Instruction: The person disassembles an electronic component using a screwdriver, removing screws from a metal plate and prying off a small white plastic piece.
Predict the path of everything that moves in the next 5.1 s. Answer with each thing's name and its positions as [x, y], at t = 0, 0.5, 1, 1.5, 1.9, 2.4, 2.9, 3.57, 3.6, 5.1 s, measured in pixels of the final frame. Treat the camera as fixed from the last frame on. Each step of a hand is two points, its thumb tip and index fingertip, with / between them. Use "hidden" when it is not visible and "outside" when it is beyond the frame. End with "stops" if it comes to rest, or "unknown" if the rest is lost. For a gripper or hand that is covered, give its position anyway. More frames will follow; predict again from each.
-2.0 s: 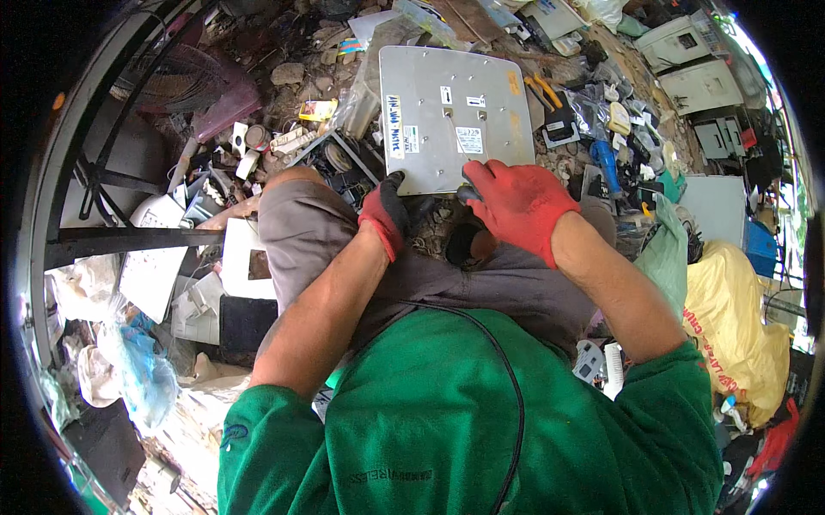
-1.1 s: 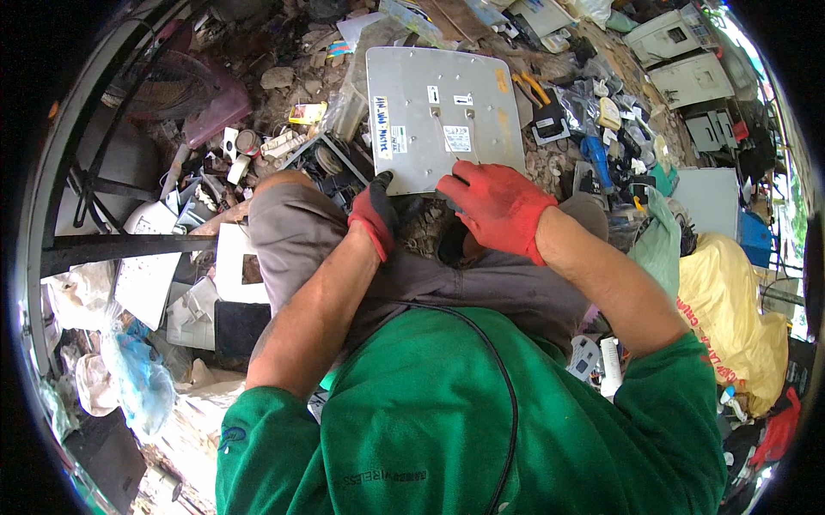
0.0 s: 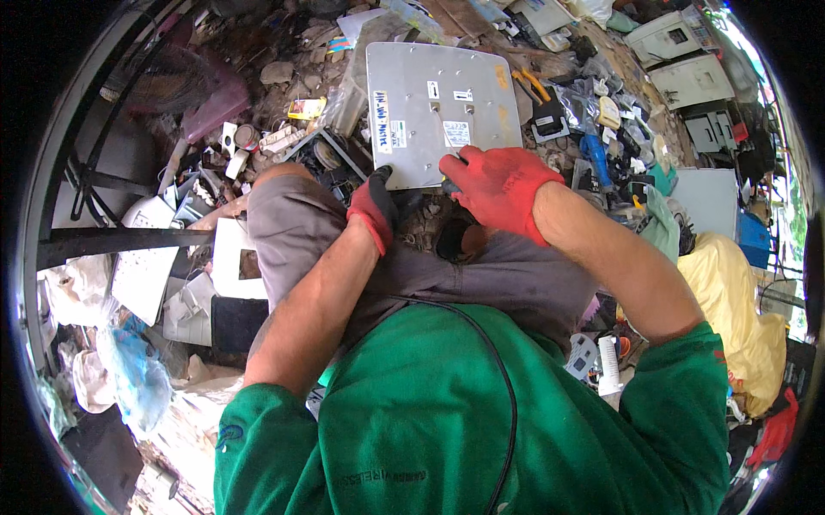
square silver metal plate with labels: [443, 115] [439, 108] [459, 108] [483, 116] [469, 119] [445, 109] [447, 113] [534, 74] [534, 74] hidden
yellow and black screwdriver: [447, 187] [503, 197] [546, 208] [578, 217] [576, 227] [545, 174] [423, 109] [534, 78] [534, 78] hidden
left hand: [386, 167]/[405, 165] [384, 165]/[405, 163] [510, 188]/[509, 169] [542, 201]/[532, 166] [454, 153]/[427, 118] [399, 155]/[370, 128] [422, 171]/[409, 139] [484, 80]/[479, 53] [482, 53]/[483, 30] unknown
right hand: [469, 200]/[457, 174] [458, 199]/[446, 164] [453, 189]/[437, 165] [586, 238]/[587, 220] [577, 243]/[587, 227] [527, 185]/[555, 156] [431, 134]/[427, 120] [607, 190]/[612, 172] [624, 208]/[627, 193] [528, 420]/[520, 416]

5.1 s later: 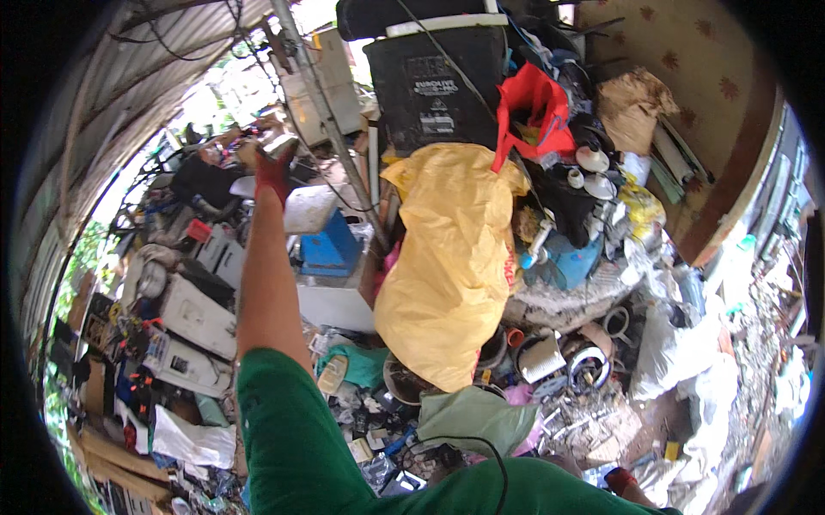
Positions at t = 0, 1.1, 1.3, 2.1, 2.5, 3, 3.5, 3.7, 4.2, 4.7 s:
light grey power cord: hidden [220, 119] [177, 130] [140, 275] [200, 287] [231, 257] hidden hidden hidden [345, 225]
red fabric bag: [534, 113] [534, 113] [534, 113] [534, 113] [534, 113] [534, 113] [534, 113] [538, 103] [542, 107] [550, 103]
left hand: [281, 141]/[271, 141] [180, 92]/[177, 75] [98, 107]/[109, 94] unknown
right hand: [605, 473]/[604, 475] [581, 459]/[583, 451] [569, 451]/[568, 450] [558, 458]/[559, 456] [546, 392]/[550, 379] [499, 156]/[491, 143] [489, 146]/[488, 144] [499, 149]/[503, 145] [507, 152]/[503, 145] [514, 143]/[508, 135]

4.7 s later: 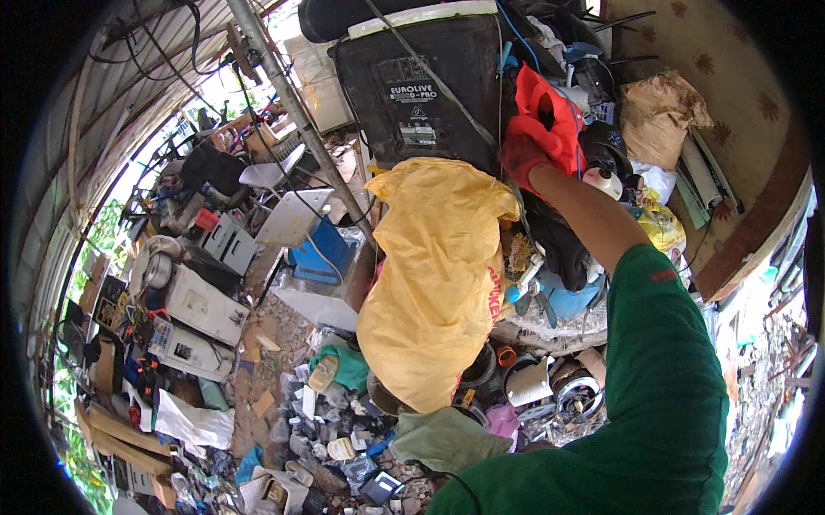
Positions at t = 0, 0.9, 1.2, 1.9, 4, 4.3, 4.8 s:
light grey power cord: [322, 252] [494, 142] [491, 128] [472, 114] [470, 88] [473, 45] [508, 34]
red fabric bag: [550, 120] [552, 133] [556, 146] stops
left hand: [381, 475]/[378, 470] [360, 473]/[360, 469] [326, 408]/[310, 382] [440, 108]/[455, 80] [358, 393]/[363, 372] [338, 475]/[346, 460] [399, 129]/[380, 96]
right hand: [510, 163]/[505, 153] [499, 112]/[500, 100] [515, 73]/[506, 76] [513, 48]/[494, 42] outside outside outside

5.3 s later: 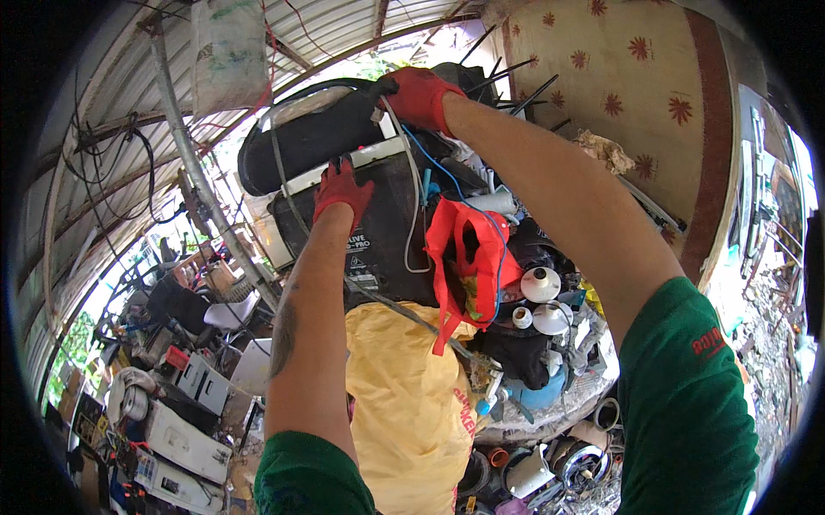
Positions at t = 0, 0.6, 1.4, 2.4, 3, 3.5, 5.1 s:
light grey power cord: [416, 193] [381, 194] [392, 188] [388, 198] [395, 203] [408, 203] hidden
left hand: [369, 184]/[343, 159] [369, 198]/[352, 172] [367, 202]/[357, 173] [362, 202]/[359, 172] [361, 198]/[362, 170] [366, 190]/[362, 168] [367, 347]/[361, 322]
right hand: [380, 105]/[379, 97] [356, 115]/[353, 102] [370, 122]/[367, 112] [384, 131]/[382, 126] [379, 129]/[378, 126] [384, 129]/[379, 123] outside

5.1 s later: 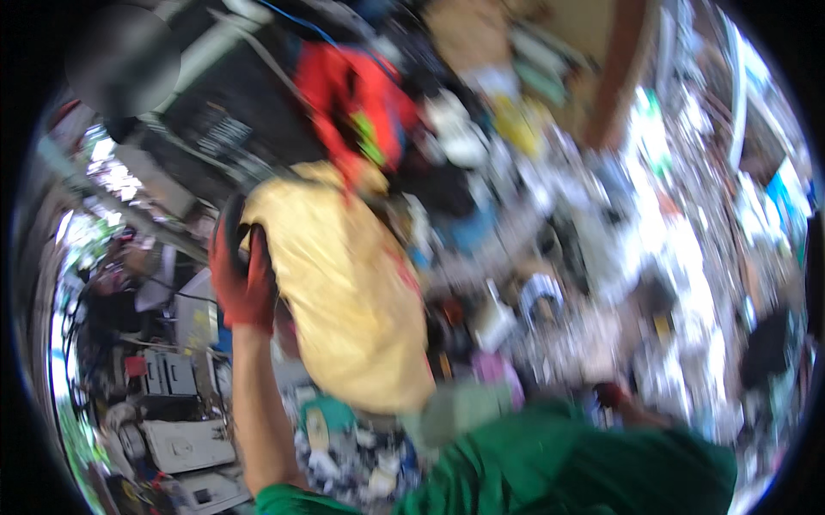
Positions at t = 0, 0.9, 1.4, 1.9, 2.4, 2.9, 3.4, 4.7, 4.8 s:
white slotted plastic appliance housing: [492, 322] [492, 322] [492, 322] [492, 322] [492, 322] [443, 327] [452, 337] outside outside
left hand: [246, 222]/[230, 191] outside [597, 479]/[595, 479] [569, 505]/[561, 504] outside outside outside outside outside
right hand: [573, 394]/[569, 393] [504, 344]/[500, 340] [516, 349]/[512, 345] [482, 367]/[479, 363] [520, 357]/[519, 343] [455, 328]/[464, 314] [461, 323]/[462, 323] outside outside

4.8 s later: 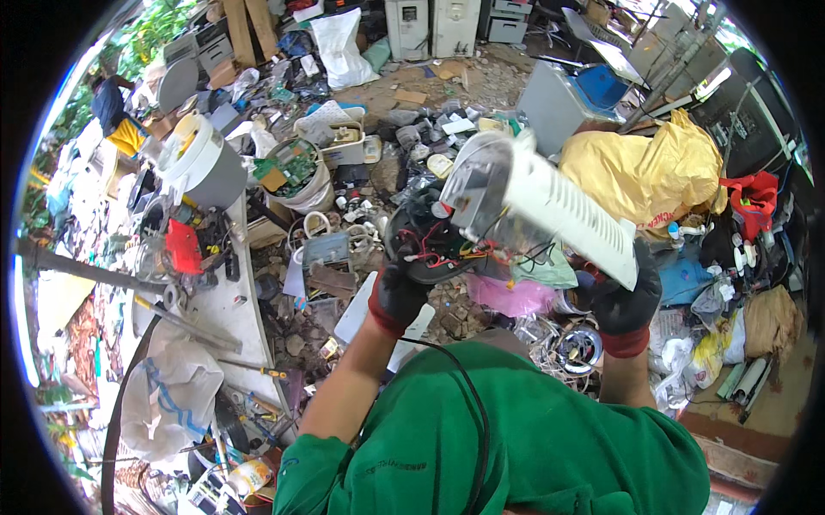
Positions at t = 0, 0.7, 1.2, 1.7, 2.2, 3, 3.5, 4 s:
white slotted plastic appliance housing: [552, 210] [490, 146] [459, 86] [455, 99] [461, 108] [467, 118] [469, 185] [424, 187]
black round fan base with wires: [429, 239] [341, 235] [342, 205] [375, 201] [386, 204] [389, 213] [432, 258] [407, 257]
left hand: [402, 251]/[430, 222] [328, 307]/[343, 255] [359, 254]/[361, 227] [384, 229]/[377, 208] [402, 237]/[384, 207] [400, 246]/[395, 225] [438, 253]/[448, 241] [405, 262]/[403, 260]
right hand: [619, 261]/[614, 231] [614, 204]/[581, 176] [552, 102]/[534, 90] [526, 105]/[513, 100] [534, 117]/[513, 109] [543, 130]/[519, 120] [509, 186]/[492, 188] [454, 184]/[440, 190]

